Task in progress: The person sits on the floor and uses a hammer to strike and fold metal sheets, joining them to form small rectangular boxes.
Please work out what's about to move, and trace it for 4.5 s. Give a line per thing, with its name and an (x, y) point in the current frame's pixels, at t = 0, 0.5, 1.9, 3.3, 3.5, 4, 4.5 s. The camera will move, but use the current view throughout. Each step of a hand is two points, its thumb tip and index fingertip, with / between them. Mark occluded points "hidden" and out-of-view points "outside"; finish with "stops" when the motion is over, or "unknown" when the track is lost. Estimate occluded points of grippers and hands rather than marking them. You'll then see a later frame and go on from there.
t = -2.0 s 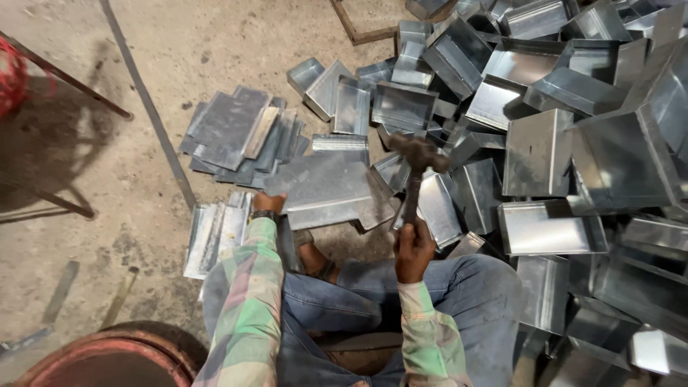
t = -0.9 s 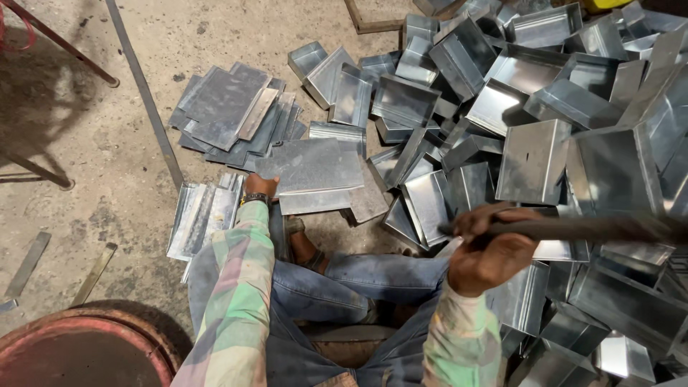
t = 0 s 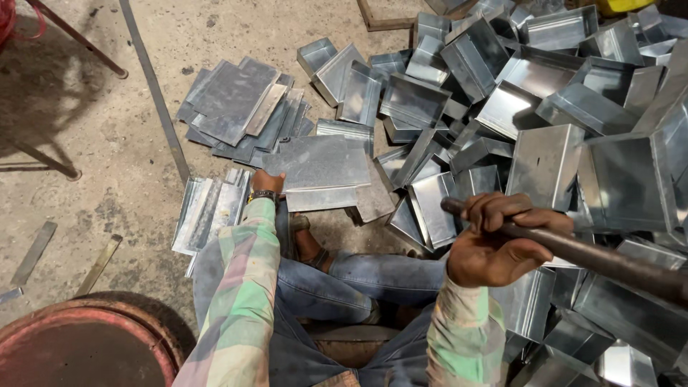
hammer: (597, 258) (404, 189) (368, 196) (369, 199) (388, 182) (378, 201) (391, 182)
right hand: (534, 251)/(511, 222) (400, 230)/(392, 247) (372, 231)/(372, 241) (373, 229)/(375, 236) (388, 225)/(386, 234) (379, 231)/(380, 238) (382, 222)/(382, 229)

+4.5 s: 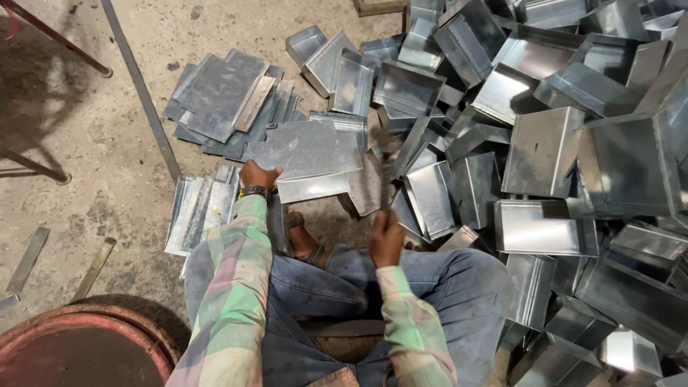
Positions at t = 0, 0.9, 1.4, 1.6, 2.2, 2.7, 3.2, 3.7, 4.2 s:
hammer: (385, 172) (403, 170) (377, 182) (400, 164) (372, 183) (372, 179) (373, 182) (388, 179) (377, 192)
left hand: (281, 169)/(257, 170) (278, 162)/(255, 164) (282, 164)/(255, 163) (282, 165)/(257, 165) (285, 164)/(260, 163) (284, 164)/(260, 165) (286, 164)/(261, 165) (283, 168)/(258, 169) (262, 158)/(258, 154)
right hand: (378, 213)/(378, 220) (392, 217)/(389, 215) (378, 221)/(382, 212) (389, 218)/(394, 204) (372, 222)/(377, 213) (372, 217)/(377, 209) (373, 218)/(380, 210) (384, 220)/(389, 215) (379, 224)/(385, 222)

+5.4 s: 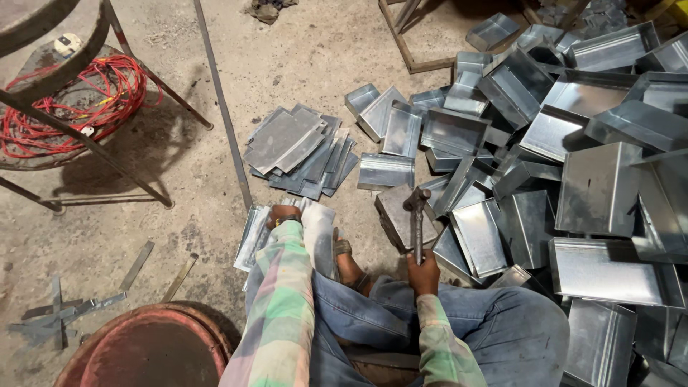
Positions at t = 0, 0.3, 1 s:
flat notched metal sheet: (316, 234) (316, 235) (320, 212)
left hand: (295, 210)/(282, 210) (290, 211)/(282, 211) (296, 192)/(289, 185)

